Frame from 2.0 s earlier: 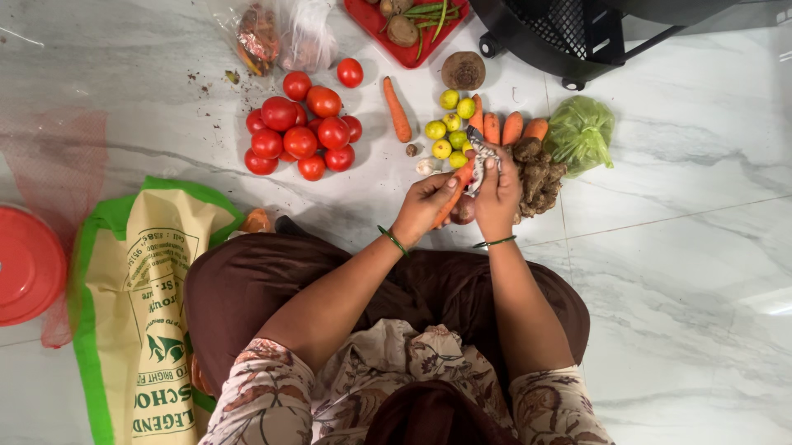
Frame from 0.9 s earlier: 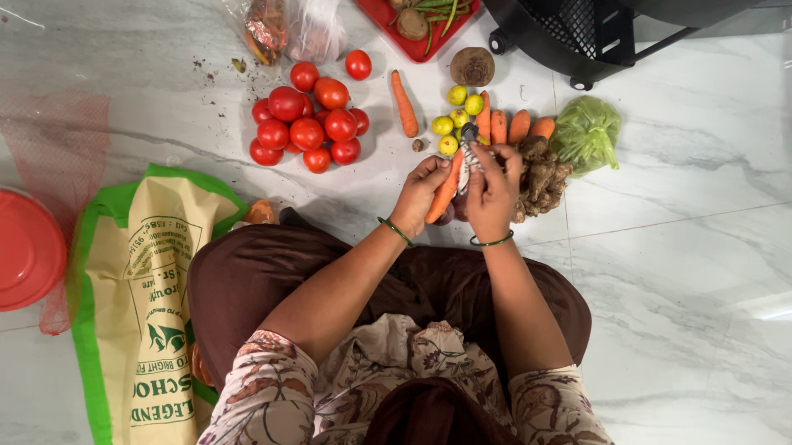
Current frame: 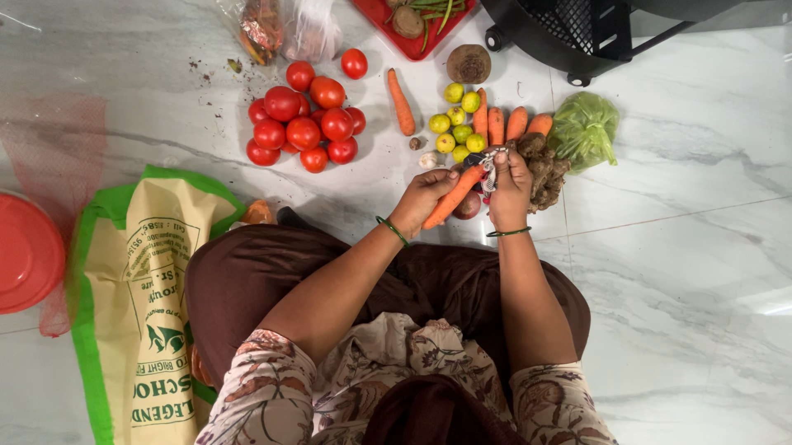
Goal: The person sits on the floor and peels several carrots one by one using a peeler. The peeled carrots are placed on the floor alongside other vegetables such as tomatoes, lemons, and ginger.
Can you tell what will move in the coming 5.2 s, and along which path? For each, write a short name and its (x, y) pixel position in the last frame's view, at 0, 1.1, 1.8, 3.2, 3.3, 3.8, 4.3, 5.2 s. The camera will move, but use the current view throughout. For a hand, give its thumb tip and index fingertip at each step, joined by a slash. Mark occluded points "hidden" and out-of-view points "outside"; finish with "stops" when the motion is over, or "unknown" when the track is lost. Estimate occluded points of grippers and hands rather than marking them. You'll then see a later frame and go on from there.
orange carrot: (453, 198) (424, 139) (446, 188) (444, 185) (449, 185) (432, 159) (435, 149) (473, 190)
black-and-white patterned cloth: (489, 168) (419, 181) (477, 143) (472, 148) (483, 142) (438, 163) (441, 176) (490, 156)
left hand: (454, 175)/(466, 180) (408, 144)/(420, 138) (447, 159)/(461, 173) (446, 159)/(455, 165) (449, 163)/(462, 165) (426, 146)/(440, 143) (437, 151)/(436, 138) (469, 189)/(461, 194)
right hand: (502, 154)/(488, 155) (420, 208)/(415, 177) (478, 166)/(477, 136) (473, 163)/(477, 137) (484, 157)/(486, 131) (432, 183)/(447, 144) (423, 193)/(446, 154) (509, 145)/(498, 158)

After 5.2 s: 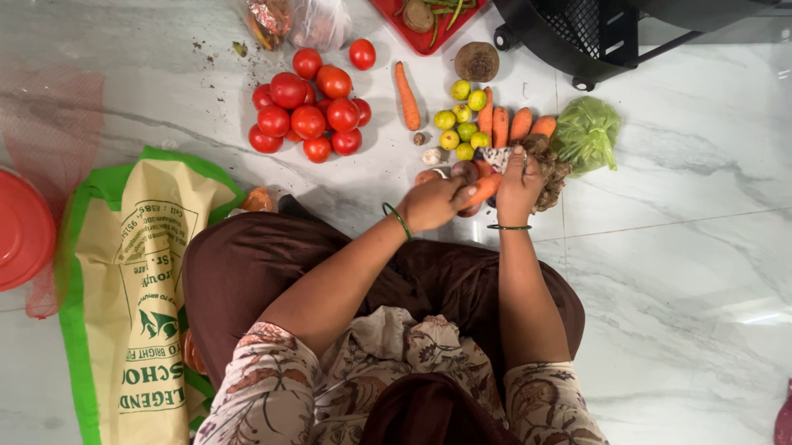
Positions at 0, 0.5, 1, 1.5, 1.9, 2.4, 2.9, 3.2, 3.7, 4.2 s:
orange carrot: (478, 190) (439, 183) (444, 184) (479, 188) (466, 156) (447, 157) (459, 184) (461, 192) (452, 185) (436, 152)
black-and-white patterned cloth: (496, 158) (449, 151) (456, 150) (495, 167) (479, 146) (452, 170) (491, 149) (499, 159) (483, 151) (435, 183)
left hand: (475, 190)/(465, 194) (424, 146)/(454, 172) (435, 151)/(455, 173) (484, 196)/(481, 201) (459, 169)/(456, 174) (437, 152)/(447, 130) (458, 165)/(472, 149) (460, 173)/(479, 164) (450, 163)/(467, 152) (420, 147)/(438, 137)
right hand: (516, 149)/(503, 160) (446, 172)/(442, 148) (452, 174)/(452, 144) (519, 152)/(503, 160) (484, 162)/(488, 139) (443, 186)/(450, 162) (481, 162)/(493, 137) (503, 159)/(496, 152) (474, 163)/(484, 141) (428, 201)/(432, 176)

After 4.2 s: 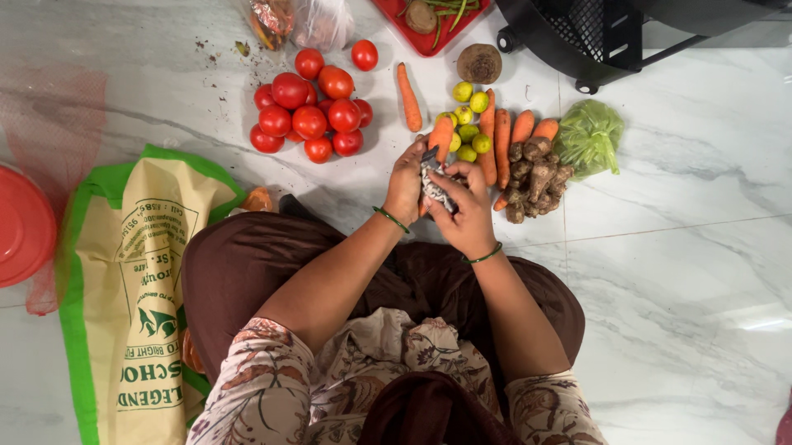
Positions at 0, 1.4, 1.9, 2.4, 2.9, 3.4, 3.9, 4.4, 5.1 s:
orange carrot: (436, 151) (437, 171) (441, 155) (456, 166) (462, 192) (442, 144) (442, 182) (464, 178) (464, 168)
black-and-white patterned cloth: (434, 182) (456, 154) (458, 162) (495, 161) (504, 137) (431, 165) (461, 149) (502, 142) (491, 144)
left hand: (420, 146)/(438, 136) (433, 146)/(448, 137) (431, 138)/(433, 120) (442, 150)/(427, 146) (459, 178)/(467, 184) (417, 148)/(432, 147) (438, 147)/(452, 160) (468, 173)/(461, 182) (452, 160)/(463, 171)
right hand: (427, 200)/(431, 175) (446, 176)/(465, 141) (439, 185)/(452, 154) (496, 155)/(491, 160) (500, 154)/(507, 136) (433, 186)/(431, 165) (461, 166)/(463, 148) (511, 156)/(511, 135) (494, 159)/(484, 145)

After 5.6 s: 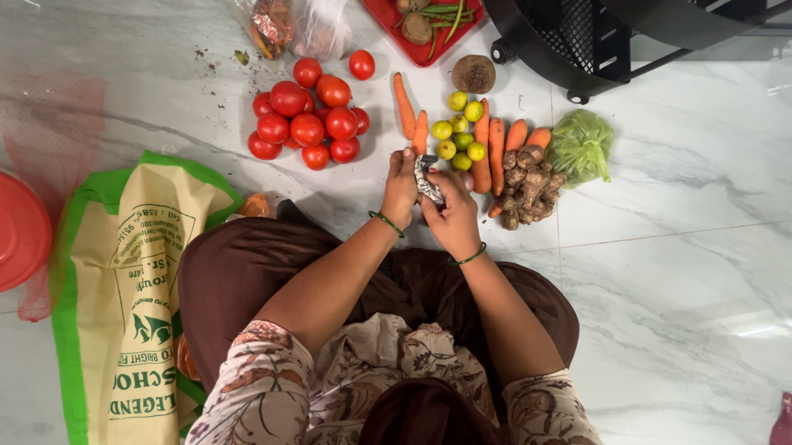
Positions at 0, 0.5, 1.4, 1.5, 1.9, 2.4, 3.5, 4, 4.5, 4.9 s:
orange carrot: (420, 141) (399, 138) (397, 110) (398, 108) (401, 106) (399, 105) (400, 109) (408, 120) stops
black-and-white patterned cloth: (427, 180) (422, 197) (421, 156) (419, 156) (415, 162) (417, 164) (440, 191) (480, 222) (483, 218) (474, 213)
left hand: (408, 150)/(418, 158) (411, 154)/(400, 138) (406, 150)/(393, 118) (397, 147)/(397, 115) (394, 154)/(395, 116) (394, 154)/(395, 117) (408, 160)/(402, 136) (460, 231)/(480, 209) (460, 231)/(478, 206) (453, 226)/(469, 190)
right hand: (422, 198)/(429, 176) (407, 204)/(421, 188) (417, 167)/(420, 127) (416, 169)/(417, 130) (412, 171)/(412, 136) (411, 172)/(414, 136) (436, 202)/(441, 175) (481, 230)/(498, 202) (480, 227)/(496, 203) (468, 221)/(492, 193)

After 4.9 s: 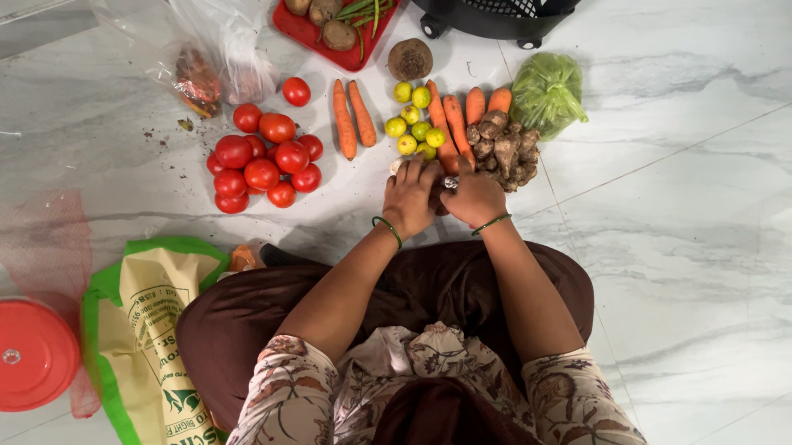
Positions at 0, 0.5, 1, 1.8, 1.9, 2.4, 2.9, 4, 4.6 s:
black-and-white patterned cloth: (450, 183) (449, 187) (442, 184) (446, 174) (451, 179) (440, 188) (434, 184) (483, 170) (511, 153)
long thick orange carrot: (442, 129) (442, 129) (442, 129) (442, 129) (442, 129) (442, 129) (439, 124) (451, 138) (470, 134)
left hand: (433, 205)/(436, 163) (430, 209)/(433, 150) (431, 205)/(429, 150) (421, 191)/(415, 135) (421, 190)/(416, 135) (419, 193)/(424, 141) (416, 194)/(426, 150) (426, 196)/(425, 150) (417, 184)/(423, 152)
right hand: (445, 194)/(463, 155) (440, 191)/(452, 152) (440, 191)/(444, 159) (440, 183)/(444, 154) (444, 191)/(453, 166) (433, 201)/(437, 163) (432, 194)/(435, 170) (469, 171)/(463, 140) (491, 147)/(492, 124)

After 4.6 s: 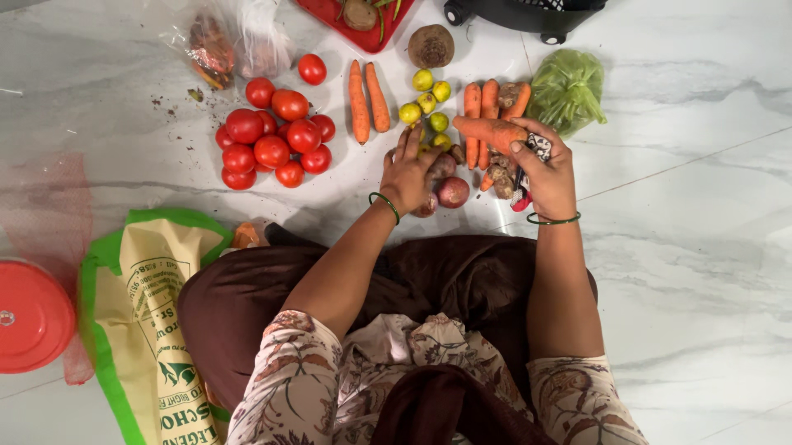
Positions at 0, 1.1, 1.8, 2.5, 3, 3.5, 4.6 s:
black-and-white patterned cloth: (533, 155) (440, 177) (456, 146) (416, 161) (460, 175) (483, 176) (420, 159)
long thick orange carrot: (491, 132) (426, 196) (437, 193) (418, 217) (439, 200) (453, 200) (427, 168)
left hand: (431, 178)/(440, 147) (416, 174)/(433, 187) (428, 180)/(438, 211) (414, 175)/(432, 193) (437, 185)/(447, 198) (440, 192)/(453, 205) (413, 167)/(425, 154)
right hand: (513, 147)/(516, 124) (426, 187)/(448, 149) (468, 143)/(454, 142) (413, 179)/(410, 159) (441, 158)/(445, 163) (495, 137)/(464, 161) (420, 178)/(412, 150)

